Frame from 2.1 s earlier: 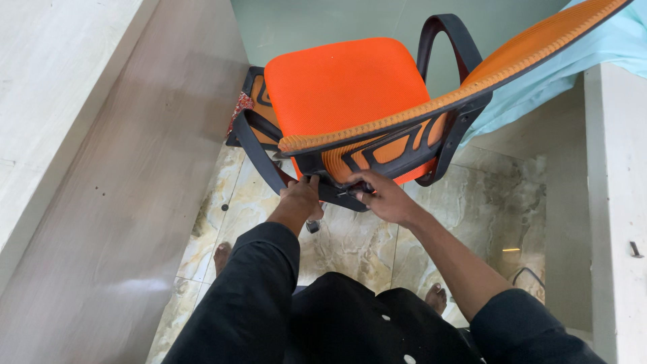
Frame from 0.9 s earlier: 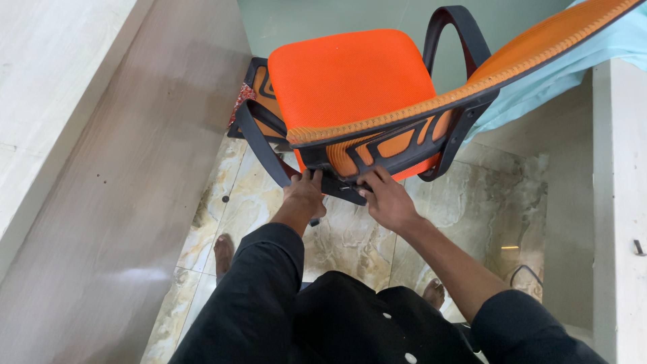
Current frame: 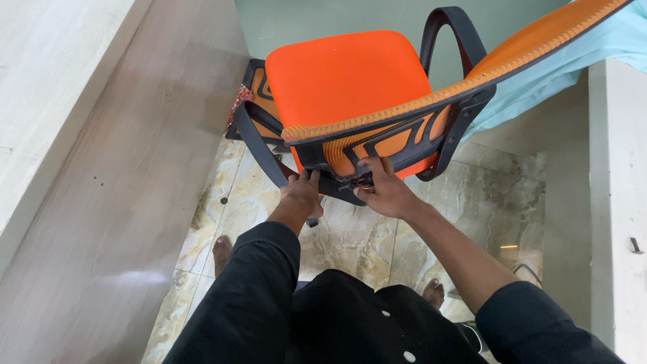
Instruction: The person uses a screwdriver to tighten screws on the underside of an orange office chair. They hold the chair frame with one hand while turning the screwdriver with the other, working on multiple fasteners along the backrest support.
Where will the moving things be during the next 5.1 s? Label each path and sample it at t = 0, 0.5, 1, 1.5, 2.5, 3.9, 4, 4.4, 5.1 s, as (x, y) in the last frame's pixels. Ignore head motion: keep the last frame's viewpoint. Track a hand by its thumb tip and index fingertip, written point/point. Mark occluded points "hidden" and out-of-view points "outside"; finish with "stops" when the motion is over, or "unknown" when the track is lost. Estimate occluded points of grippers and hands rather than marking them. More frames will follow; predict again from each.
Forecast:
right hand: (359, 188)/(364, 166) (350, 185)/(361, 171) (355, 176)/(368, 166) (352, 182)/(359, 163) (364, 179)/(368, 170) (357, 185)/(357, 165) (358, 185)/(354, 168) (354, 177)/(366, 158) (368, 175)/(373, 165)

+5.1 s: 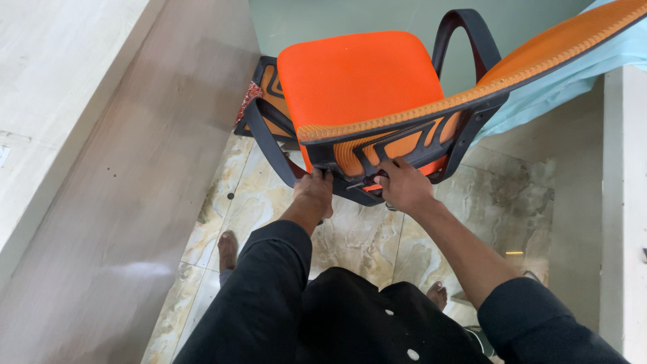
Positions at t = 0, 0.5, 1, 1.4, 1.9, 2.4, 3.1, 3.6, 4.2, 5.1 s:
right hand: (375, 178)/(379, 169) (366, 185)/(367, 177) (370, 182)/(367, 172) (371, 186)/(366, 174) (359, 187)/(365, 171) (365, 184)/(370, 173) (368, 188)/(364, 171) (370, 188)/(365, 173) (365, 192)/(359, 177) (364, 187)/(377, 170)

